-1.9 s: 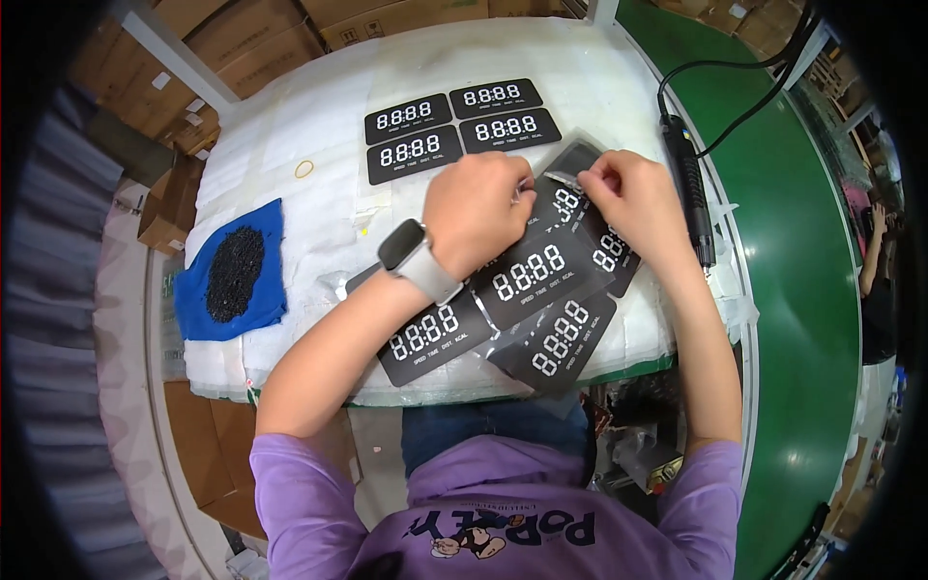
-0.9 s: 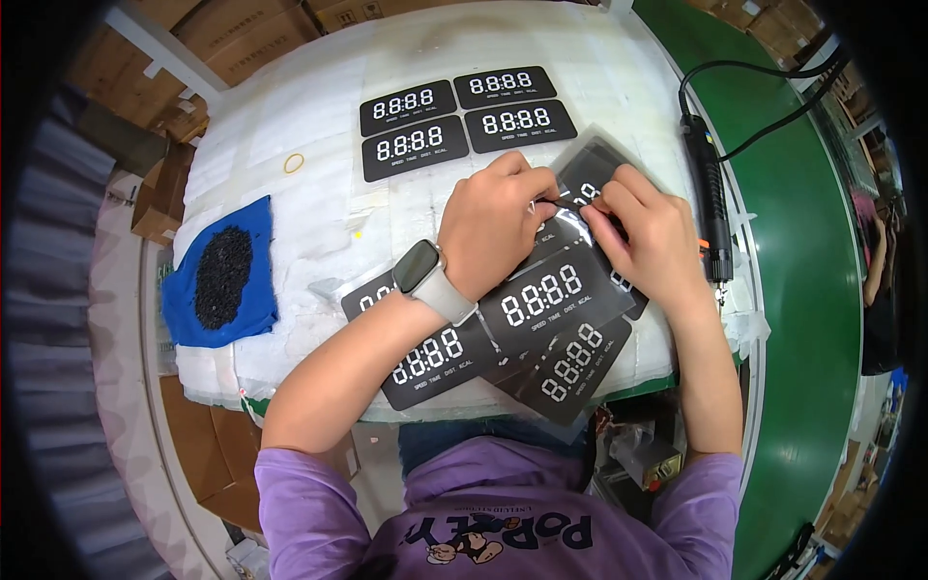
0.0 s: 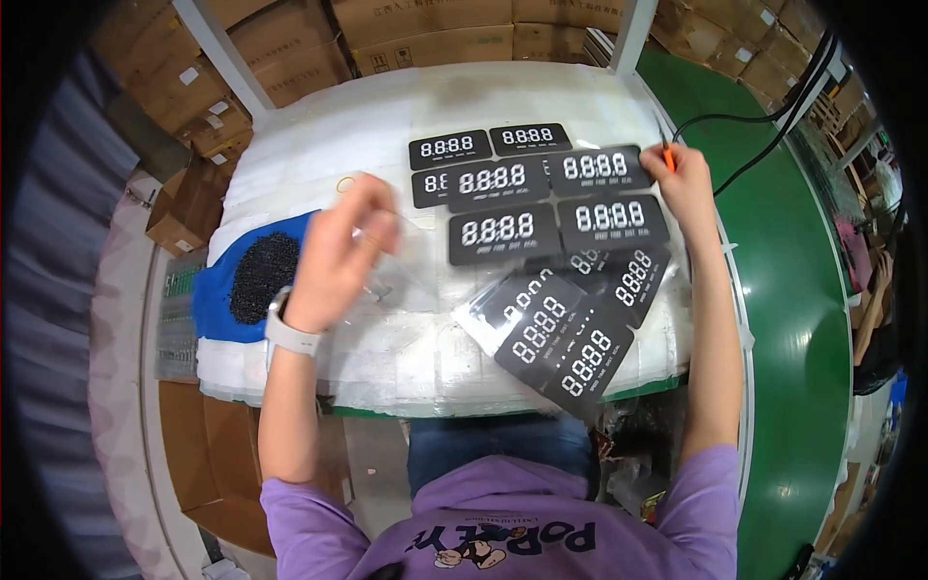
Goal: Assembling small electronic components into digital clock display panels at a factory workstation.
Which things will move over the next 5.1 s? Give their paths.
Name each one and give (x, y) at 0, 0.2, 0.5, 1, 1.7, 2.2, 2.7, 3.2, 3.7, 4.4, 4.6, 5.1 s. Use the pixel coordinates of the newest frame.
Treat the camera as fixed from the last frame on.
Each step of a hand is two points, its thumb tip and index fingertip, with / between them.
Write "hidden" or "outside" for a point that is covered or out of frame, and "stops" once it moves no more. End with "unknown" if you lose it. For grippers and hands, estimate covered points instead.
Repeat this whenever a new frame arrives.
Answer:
orange utility knife: (668, 157) (606, 122) (640, 177) (638, 252) (616, 283) (614, 283) (612, 269) (610, 250) (618, 313) (612, 320) (611, 320) (621, 305)
sheet of four black display panels: (554, 200) (507, 165) (482, 161) stops
sheet of four black display panels: (580, 309) (580, 309) (580, 309) (571, 313) (577, 294) (567, 295) (557, 288) (553, 293) (555, 286) (554, 283) (553, 285) (529, 303)
bunch of clear protective film: (380, 261) (353, 258) (369, 266) (393, 268) (523, 282) (462, 283) (399, 284) (358, 233) (532, 294) (504, 334) (495, 347) (328, 260)
left hand: (394, 219)/(389, 213) (350, 198)/(344, 210) (383, 226)/(382, 222) (420, 240)/(417, 234) (539, 281)/(535, 267) (544, 275)/(545, 268) (411, 250)/(400, 256) (359, 196)/(363, 177) (543, 302)/(537, 288) (542, 302)/(545, 292) (502, 322)/(508, 312) (350, 245)/(339, 243)
right hand: (639, 153)/(640, 161) (583, 122)/(592, 125) (609, 184)/(615, 163) (626, 237)/(631, 239) (595, 272)/(605, 275) (590, 277)/(600, 275) (588, 259)/(602, 262) (585, 248)/(590, 246) (598, 295)/(612, 301) (584, 308)/(584, 295) (590, 305)/(580, 286) (586, 294)/(588, 268)

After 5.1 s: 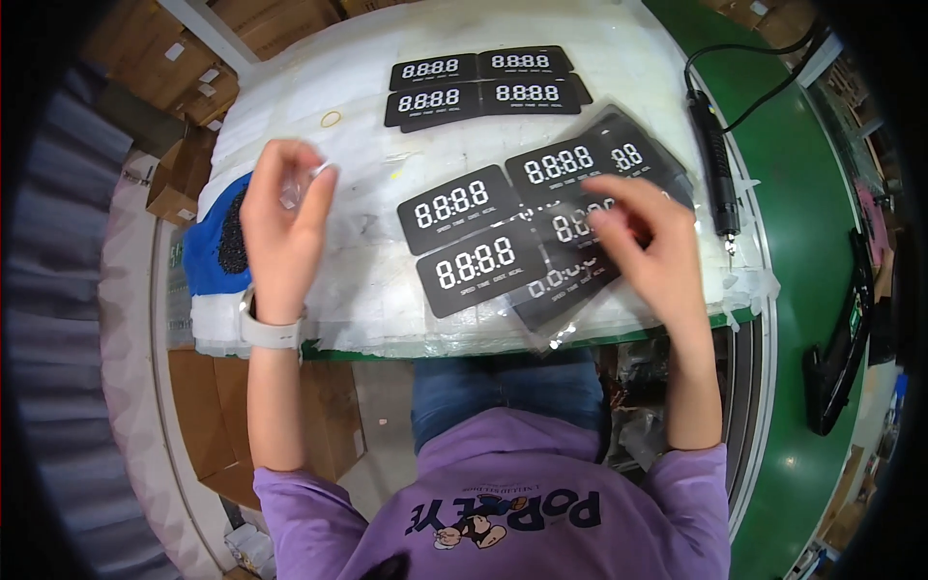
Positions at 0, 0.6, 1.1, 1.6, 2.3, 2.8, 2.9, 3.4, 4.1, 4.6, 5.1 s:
orange utility knife: (635, 232) (674, 221) (677, 223) (679, 226) (680, 234) (668, 230) (666, 227) (665, 227) (678, 231) (679, 236) (675, 227)
bunch of clear protective film: (304, 188) (607, 185) (604, 183) (603, 183) (607, 183) (610, 183) (609, 183) hidden hidden hidden hidden
left hand: (328, 171)/(316, 170) (614, 201)/(608, 184) (608, 201)/(606, 185) (607, 202)/(608, 184) (613, 206)/(625, 193) (613, 207)/(618, 173) (612, 210)/(616, 176) (614, 210)/(623, 184) (613, 204)/(613, 185) (616, 208)/(607, 194) (610, 201)/(605, 194)
right hand: (595, 217)/(596, 189) (653, 202)/(667, 210) (658, 204)/(669, 213) (657, 211)/(672, 216) (649, 219)/(667, 223) (644, 208)/(657, 212) (643, 205)/(654, 210) (639, 207)/(652, 210) (646, 224)/(653, 220) (646, 222)/(655, 222) (652, 211)/(663, 209)

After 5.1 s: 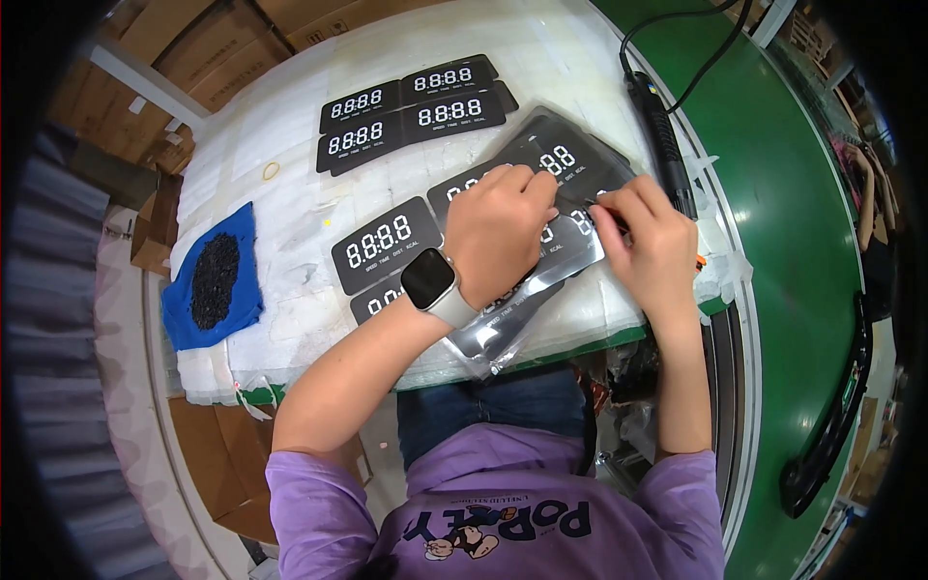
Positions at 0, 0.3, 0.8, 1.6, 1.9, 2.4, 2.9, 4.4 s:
orange utility knife: (624, 225) (622, 202) (601, 182) (589, 169) (587, 177) (591, 176) (588, 175) (613, 136)
sheet of four black display panels: (442, 242) (442, 243) (448, 238) (440, 248) (441, 249) (441, 249) (440, 249) (466, 239)
bunch of clear protective film: hidden hidden (417, 286) (504, 143) (500, 169) (497, 170) (497, 171) (482, 203)
left hand: (549, 209)/(540, 203) (552, 217)/(544, 209) (418, 262)/(403, 251) (493, 153)/(498, 141) (514, 172)/(504, 163) (512, 172)/(500, 163) (510, 170)/(499, 163) (476, 204)/(478, 196)
right hand: (597, 212)/(608, 207) (582, 196)/(599, 197) (572, 189)/(583, 191) (565, 143)/(579, 154) (561, 152)/(577, 156) (565, 151)/(583, 159) (562, 155)/(580, 162) (572, 132)/(577, 139)

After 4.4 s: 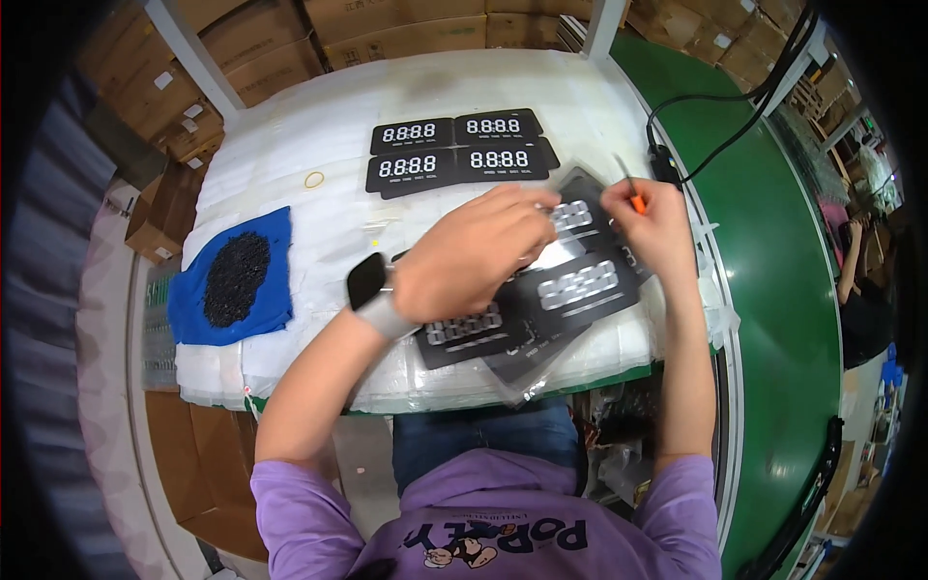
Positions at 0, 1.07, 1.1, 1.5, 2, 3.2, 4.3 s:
orange utility knife: (638, 203) (614, 228) (613, 231) (600, 263) (598, 268) (619, 303) (605, 319)
sheet of four black display panels: (510, 278) (444, 147) stops
bunch of clear protective film: (539, 249) (358, 253) (366, 253) (519, 259) (515, 229) (435, 315) (475, 371)
left hand: (533, 249)/(537, 243) (377, 204)/(385, 200) (380, 205)/(389, 204) (531, 262)/(523, 250) (535, 262)/(535, 250) (444, 293)/(482, 261) (532, 300)/(534, 293)
right hand: (605, 196)/(607, 202) (593, 215)/(605, 222) (595, 215)/(606, 226) (582, 247)/(598, 252) (577, 257)/(591, 258) (595, 291)/(608, 293) (584, 304)/(579, 287)

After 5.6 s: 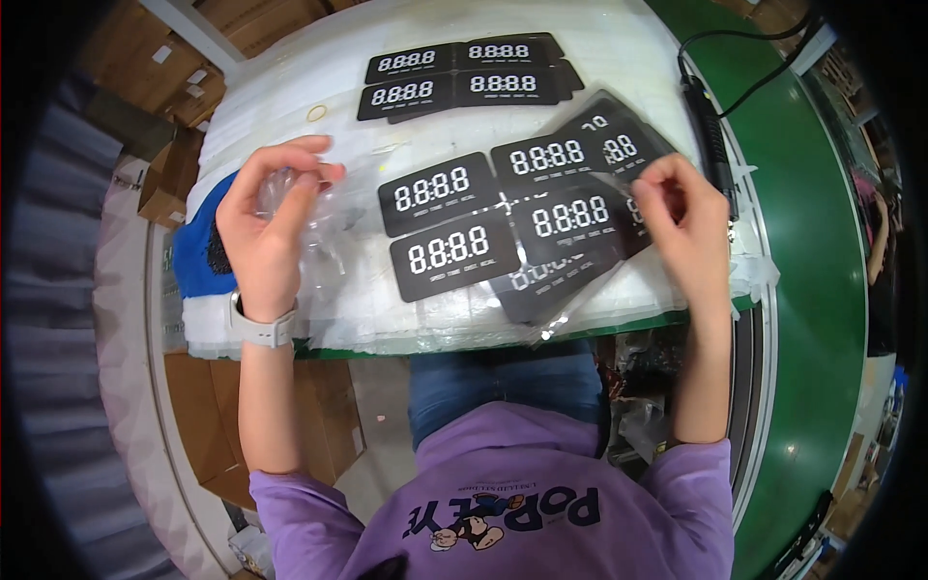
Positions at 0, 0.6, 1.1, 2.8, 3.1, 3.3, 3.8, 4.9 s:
orange utility knife: (667, 199) (666, 226) (667, 228) (677, 236) (678, 241) (677, 240) (678, 241) (668, 196)
sheet of four black display panels: (503, 203) (483, 212) (478, 211) (485, 200) (486, 206) (485, 205) (483, 208) (494, 196)
bunch of clear protective film: (316, 225) (474, 205) (580, 202) (591, 171) (590, 175) (589, 175) hidden hidden
left hand: (312, 171)/(314, 156) (593, 193)/(596, 190) (590, 203)/(588, 189) (605, 207)/(618, 198) (604, 207)/(617, 200) (603, 208)/(616, 201) (601, 206)/(602, 200) (598, 206)/(600, 198)
right hand: (638, 188)/(646, 192) (647, 202)/(661, 210) (650, 202)/(664, 212) (646, 228)/(655, 217) (646, 232)/(655, 222) (646, 232)/(654, 221) (640, 228)/(649, 224) (659, 168)/(638, 181)

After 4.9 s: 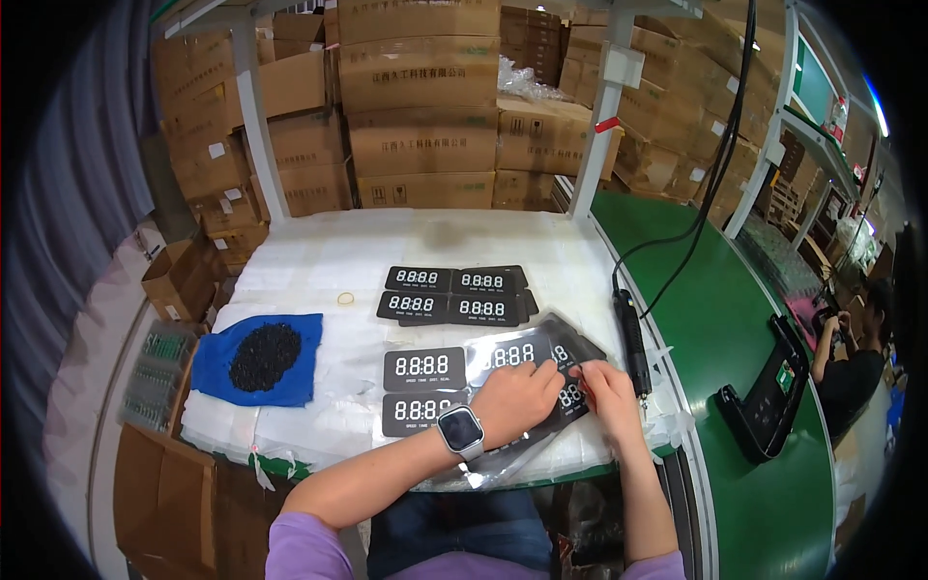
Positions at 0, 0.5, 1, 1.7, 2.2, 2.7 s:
orange utility knife: (597, 381) (574, 350) (593, 361) (589, 367) (587, 365) (549, 377)
sheet of four black display panels: (468, 387) (456, 378) (485, 369) (472, 384) (475, 381) (489, 377)
bunch of clear protective film: hidden hidden (406, 429) (494, 414) (356, 392) (399, 375)
left hand: (543, 393)/(544, 387) (524, 367)/(528, 361) (405, 401)/(413, 402) (495, 400)/(492, 393) (373, 373)/(344, 370) (420, 360)/(408, 287)
right hand: (587, 362)/(574, 374) (553, 355)/(552, 363) (579, 365)/(585, 366) (573, 366)/(581, 370) (567, 367)/(581, 367) (598, 471)/(608, 303)

